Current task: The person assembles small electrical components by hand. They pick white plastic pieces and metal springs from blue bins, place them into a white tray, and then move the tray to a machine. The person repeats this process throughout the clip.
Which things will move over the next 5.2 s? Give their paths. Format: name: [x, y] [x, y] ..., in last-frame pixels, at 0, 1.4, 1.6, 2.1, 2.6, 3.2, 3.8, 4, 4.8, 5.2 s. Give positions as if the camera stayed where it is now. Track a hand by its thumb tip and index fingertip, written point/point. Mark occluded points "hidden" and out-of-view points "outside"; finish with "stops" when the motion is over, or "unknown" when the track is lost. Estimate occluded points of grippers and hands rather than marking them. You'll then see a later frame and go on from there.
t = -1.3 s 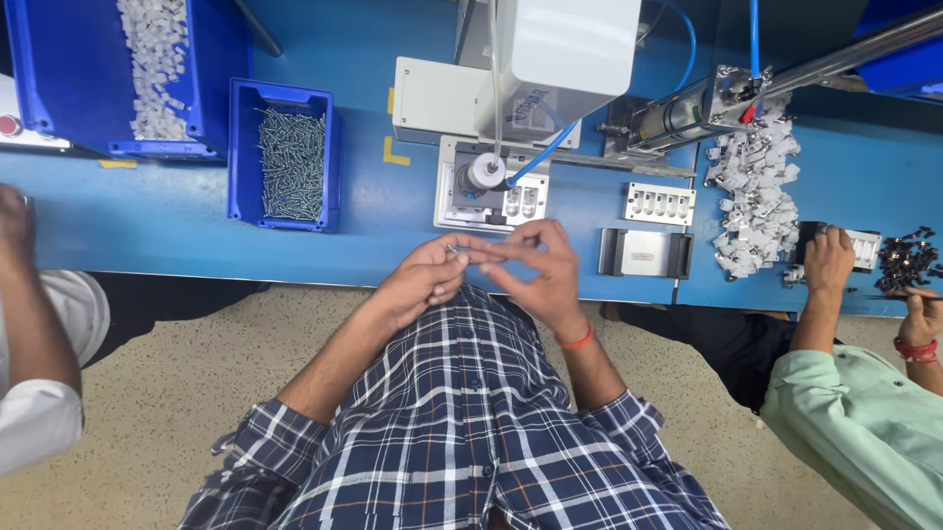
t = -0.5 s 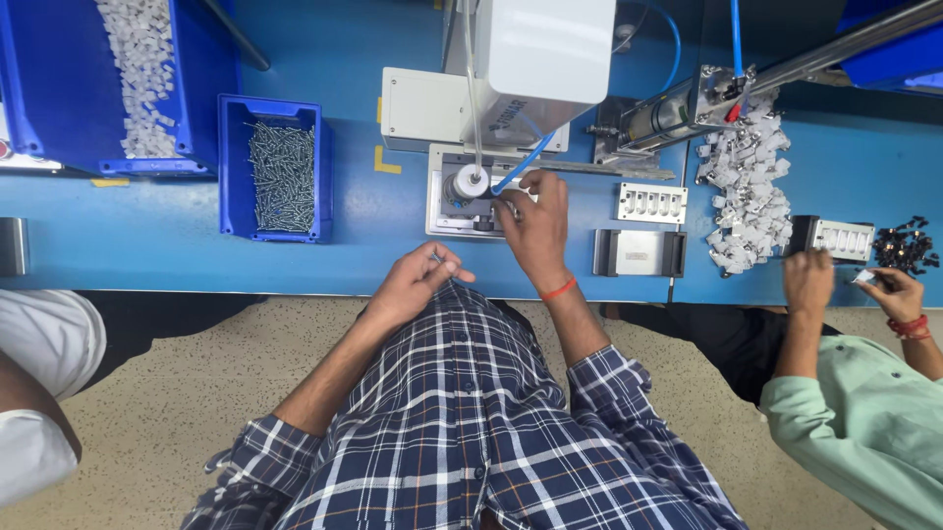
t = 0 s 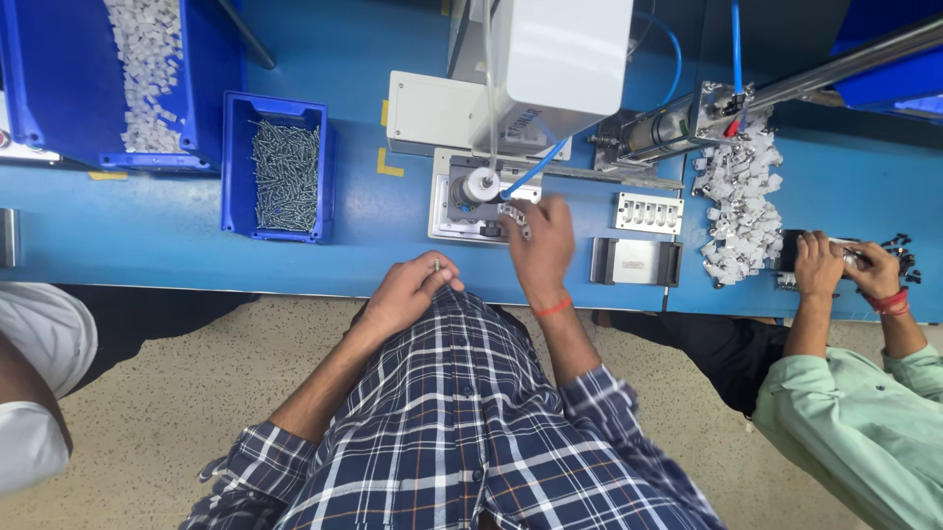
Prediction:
white five-slot tray: [486, 208] [486, 208] [486, 208] [486, 208] [486, 208] [486, 208] [486, 208] [486, 208] [466, 192] [329, 186]
bunch of metal springs: [436, 266] [370, 250] [374, 233] [381, 219] hidden hidden hidden hidden hidden hidden
left hand: [449, 270]/[454, 271] [375, 247]/[352, 211] [379, 239]/[358, 199] [380, 226]/[367, 191] [359, 230]/[355, 213] [365, 233]/[364, 217] [376, 242]/[381, 226] [375, 246]/[379, 230] [382, 251]/[380, 235] [299, 204]/[305, 192]
right hand: [507, 218]/[516, 208] [405, 196]/[406, 189] [406, 213]/[404, 197] [396, 218]/[396, 209] [391, 193]/[392, 187] [395, 192]/[395, 184] [407, 192]/[404, 181] [411, 197]/[410, 186] [416, 233]/[407, 171] [317, 266]/[298, 199]

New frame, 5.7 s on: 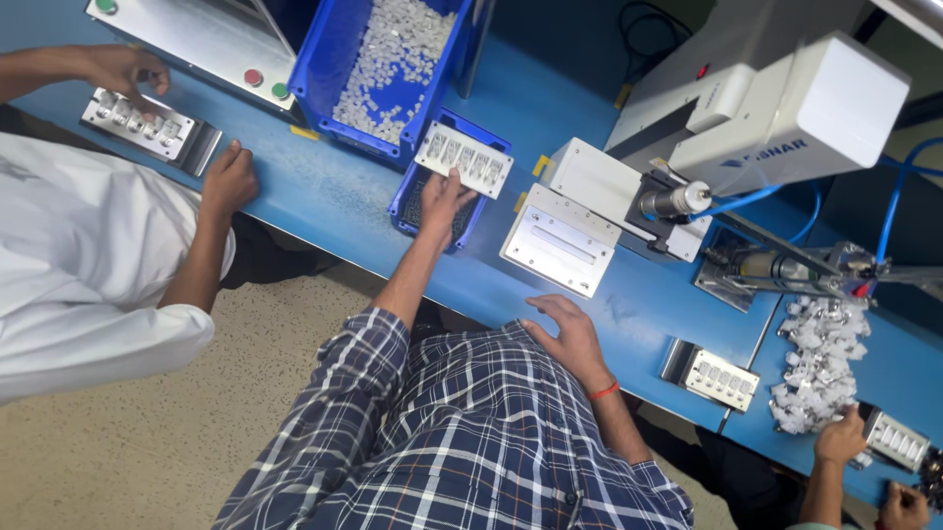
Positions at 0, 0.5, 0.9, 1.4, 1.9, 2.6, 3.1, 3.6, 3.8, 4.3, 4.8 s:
white five-slot tray: [722, 380] [722, 380] [720, 380] [693, 353] [563, 252] stops
bunch of metal springs: hidden hidden hidden hidden hidden hidden [430, 201] [466, 271] [497, 276] [542, 286] [546, 289]
left hand: [457, 164]/[463, 157] [454, 195]/[461, 176] [454, 208]/[454, 198] [439, 186]/[437, 180] [436, 184]/[440, 184] [449, 195]/[439, 191] [435, 188]/[436, 187] [457, 256]/[463, 253] [489, 260]/[496, 257] [535, 263]/[546, 264] [544, 264]/[555, 262]
right hand: [523, 324]/[528, 301] [588, 354]/[595, 337] [698, 396]/[723, 352] [678, 375]/[698, 331] [560, 283]/[575, 233] [594, 281]/[616, 259] [724, 158]/[752, 128] [651, 274]/[655, 267] [594, 318]/[594, 310] [548, 307]/[559, 289] [554, 308]/[562, 291]

